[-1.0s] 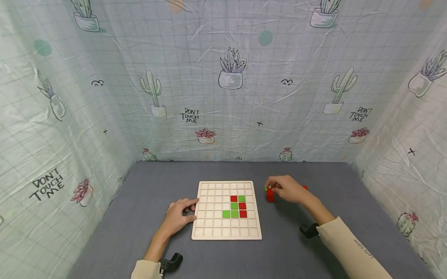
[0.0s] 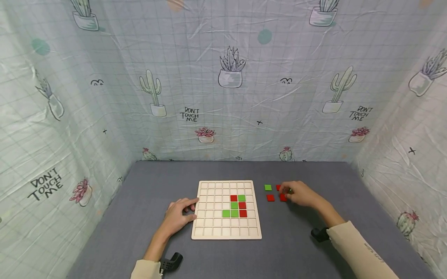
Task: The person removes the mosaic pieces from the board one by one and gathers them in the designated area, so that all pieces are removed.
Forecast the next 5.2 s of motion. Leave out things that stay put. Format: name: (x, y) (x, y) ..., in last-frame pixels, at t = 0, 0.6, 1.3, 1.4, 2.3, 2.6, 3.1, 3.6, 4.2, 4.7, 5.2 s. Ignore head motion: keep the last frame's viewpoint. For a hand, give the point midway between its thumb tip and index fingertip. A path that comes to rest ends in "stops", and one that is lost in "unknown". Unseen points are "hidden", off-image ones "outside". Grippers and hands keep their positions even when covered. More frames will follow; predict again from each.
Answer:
right hand: (282, 196) (283, 198) (281, 199) (281, 199) (281, 198) (280, 194) (266, 193) (245, 196) (226, 208) (223, 214) (223, 215)

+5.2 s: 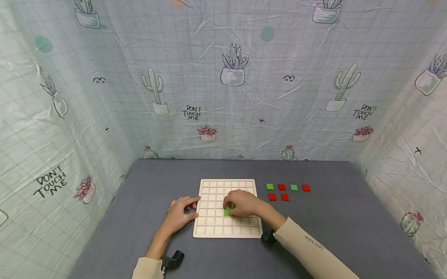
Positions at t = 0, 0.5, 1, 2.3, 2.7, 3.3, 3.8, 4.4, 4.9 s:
green square mosaic tile: (227, 212) (226, 213) (227, 212) (240, 205) (249, 200) (259, 199) (267, 199) (274, 199) (283, 197)
right hand: (225, 213) (225, 214) (225, 213) (238, 203) (247, 199) (257, 198) (265, 198) (273, 198) (282, 196)

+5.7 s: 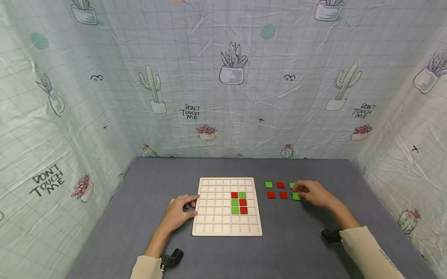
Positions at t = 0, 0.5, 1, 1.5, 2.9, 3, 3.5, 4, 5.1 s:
right hand: (294, 194) (295, 194) (295, 196) (294, 198) (289, 195) (286, 193) (262, 189) (246, 189) (233, 196)

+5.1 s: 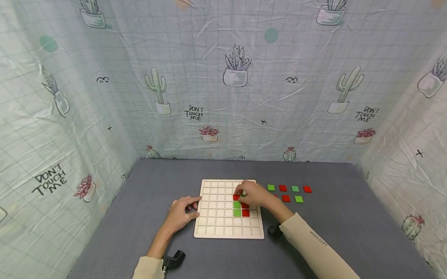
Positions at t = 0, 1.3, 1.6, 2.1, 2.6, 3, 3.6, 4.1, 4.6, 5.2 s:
red square mosaic tile: (237, 198) (237, 198) (236, 196) (236, 196) (237, 196) (239, 195) (255, 195) (270, 194) (287, 193) (310, 197)
right hand: (235, 199) (234, 197) (234, 197) (234, 196) (235, 195) (237, 193) (254, 194) (269, 193) (287, 191) (310, 196)

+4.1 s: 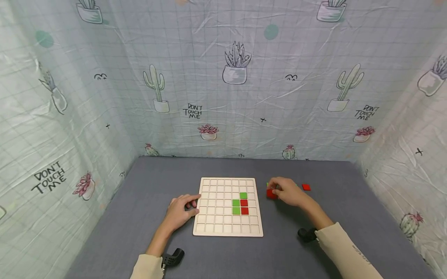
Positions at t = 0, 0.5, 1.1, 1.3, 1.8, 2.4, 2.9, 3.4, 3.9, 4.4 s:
red square mosaic tile: (270, 192) (287, 191) (310, 195) stops
right hand: (269, 192) (287, 189) (310, 194) stops

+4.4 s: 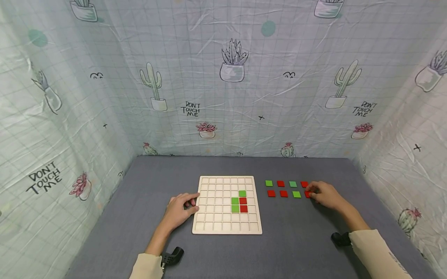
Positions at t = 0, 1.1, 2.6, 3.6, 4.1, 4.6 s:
green square mosaic tile: (235, 201) (235, 201) (235, 201) (234, 201) (235, 200) (253, 198)
right hand: (307, 194) (284, 189) (242, 199) (231, 202) (232, 198) (251, 197)

